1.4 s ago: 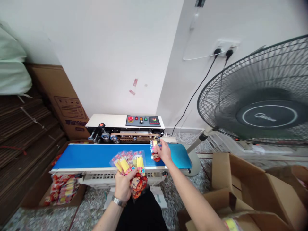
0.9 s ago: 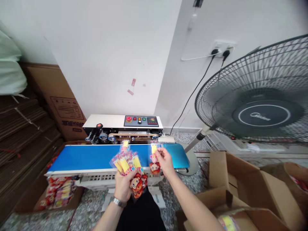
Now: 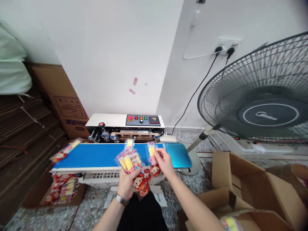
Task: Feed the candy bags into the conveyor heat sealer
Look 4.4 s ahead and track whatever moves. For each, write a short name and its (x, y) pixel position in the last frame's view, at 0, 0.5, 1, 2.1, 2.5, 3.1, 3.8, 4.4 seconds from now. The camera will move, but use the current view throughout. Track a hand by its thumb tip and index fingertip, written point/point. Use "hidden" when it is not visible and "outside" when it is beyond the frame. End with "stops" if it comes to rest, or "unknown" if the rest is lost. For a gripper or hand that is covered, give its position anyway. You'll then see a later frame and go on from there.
bunch of candy bags: (134, 170) (132, 171) (142, 174) (136, 172) (138, 163) (139, 164) (135, 163) (132, 167)
red and yellow candy bag: (154, 160) (161, 151) (153, 166) (163, 150) (144, 145) (144, 145) hidden hidden
red and yellow candy bag: hidden hidden hidden hidden hidden (151, 157) (152, 156) (166, 150)
left hand: (140, 168)/(136, 162) (138, 170)/(133, 161) (147, 177)/(146, 166) (143, 171)/(140, 164) (145, 166)/(140, 156) (145, 164)/(140, 156) (142, 163)/(137, 156) (138, 167)/(132, 160)
right hand: (156, 151)/(155, 151) (162, 143)/(162, 145) (156, 159)/(156, 157) (164, 144)/(163, 144) (149, 155)/(148, 153) (157, 152)/(155, 152) (156, 154)/(156, 153) (165, 145)/(167, 143)

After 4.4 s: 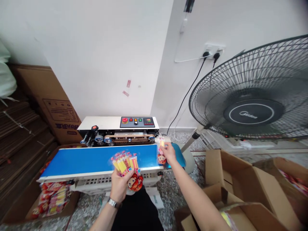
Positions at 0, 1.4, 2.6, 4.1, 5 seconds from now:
red and yellow candy bag: (161, 151) (83, 155) hidden hidden hidden
red and yellow candy bag: hidden (148, 152) (66, 158) hidden hidden
red and yellow candy bag: hidden hidden (160, 153) (78, 157) hidden
red and yellow candy bag: hidden hidden hidden (138, 162) (136, 149)
left hand: (133, 169)/(128, 163) (135, 169)/(132, 162) (132, 167)/(129, 161) (138, 167)/(135, 160) (135, 162)/(139, 159)
right hand: (161, 146)/(162, 144) (151, 148)/(151, 145) (162, 147)/(161, 147) (143, 159)/(142, 154) (140, 166)/(139, 156)

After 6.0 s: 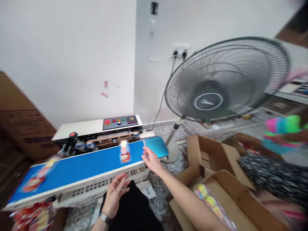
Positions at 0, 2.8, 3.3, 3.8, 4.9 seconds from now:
right hand: (145, 156)/(144, 148) outside (232, 228)/(242, 229) unknown

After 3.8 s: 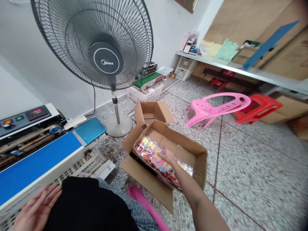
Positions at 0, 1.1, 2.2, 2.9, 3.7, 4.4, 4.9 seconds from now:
bunch of candy bags: hidden (88, 180) (9, 185) (7, 182) outside (7, 183) (12, 184)
red and yellow candy bag: hidden hidden hidden (33, 155) (73, 135) outside outside
red and yellow candy bag: hidden hidden hidden hidden hidden (29, 159) (71, 138)
left hand: (44, 193)/(48, 187) (85, 184)/(91, 166) (12, 188)/(12, 180) (12, 182)/(10, 177) outside (13, 181)/(9, 177) (15, 185)/(13, 181)

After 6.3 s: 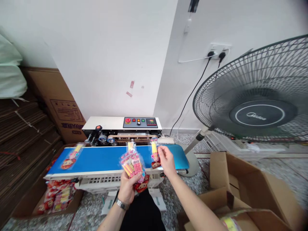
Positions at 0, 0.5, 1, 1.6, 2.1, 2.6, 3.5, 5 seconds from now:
red and yellow candy bag: (154, 153) (154, 153) (124, 154) (124, 154) hidden hidden hidden hidden
red and yellow candy bag: hidden hidden (148, 157) (153, 152) (123, 153) (123, 153) hidden hidden
red and yellow candy bag: hidden hidden hidden hidden (158, 154) (154, 152) (100, 155) hidden
red and yellow candy bag: hidden hidden hidden hidden hidden hidden (164, 151) (69, 157)
left hand: (141, 173)/(136, 164) (139, 173)/(135, 165) (141, 172)/(138, 163) (140, 172)/(135, 163) (139, 172)/(135, 164) (138, 173)/(135, 165) (138, 172)/(134, 164) (138, 165)/(139, 161)
right hand: (159, 149)/(156, 149) (158, 146)/(156, 144) (153, 153)/(150, 153) (156, 146)/(155, 143) (162, 148)/(160, 149) (160, 144)/(160, 143) (165, 142)/(164, 143) (143, 165)/(141, 162)

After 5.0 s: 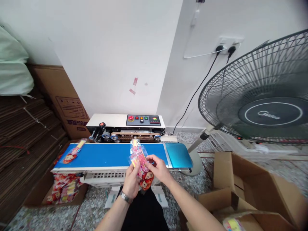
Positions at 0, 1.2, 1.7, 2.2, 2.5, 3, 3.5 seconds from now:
red and yellow candy bag: hidden (157, 154) (151, 160) (164, 152) (162, 149) (133, 149) (133, 149)
red and yellow candy bag: hidden (140, 169) (140, 169) (140, 171) (140, 173) (153, 159) (160, 149)
left hand: (141, 163)/(142, 158) (143, 164)/(141, 159) (146, 163)/(144, 159) (143, 164)/(142, 162) (139, 163)/(140, 162) (142, 163)/(141, 157) (137, 173)/(137, 167)
right hand: (146, 163)/(144, 159) (159, 151)/(156, 151) (154, 159)/(152, 158) (164, 149)/(165, 147) (162, 144)/(163, 140) (154, 159)/(154, 153) (159, 145)/(161, 140)

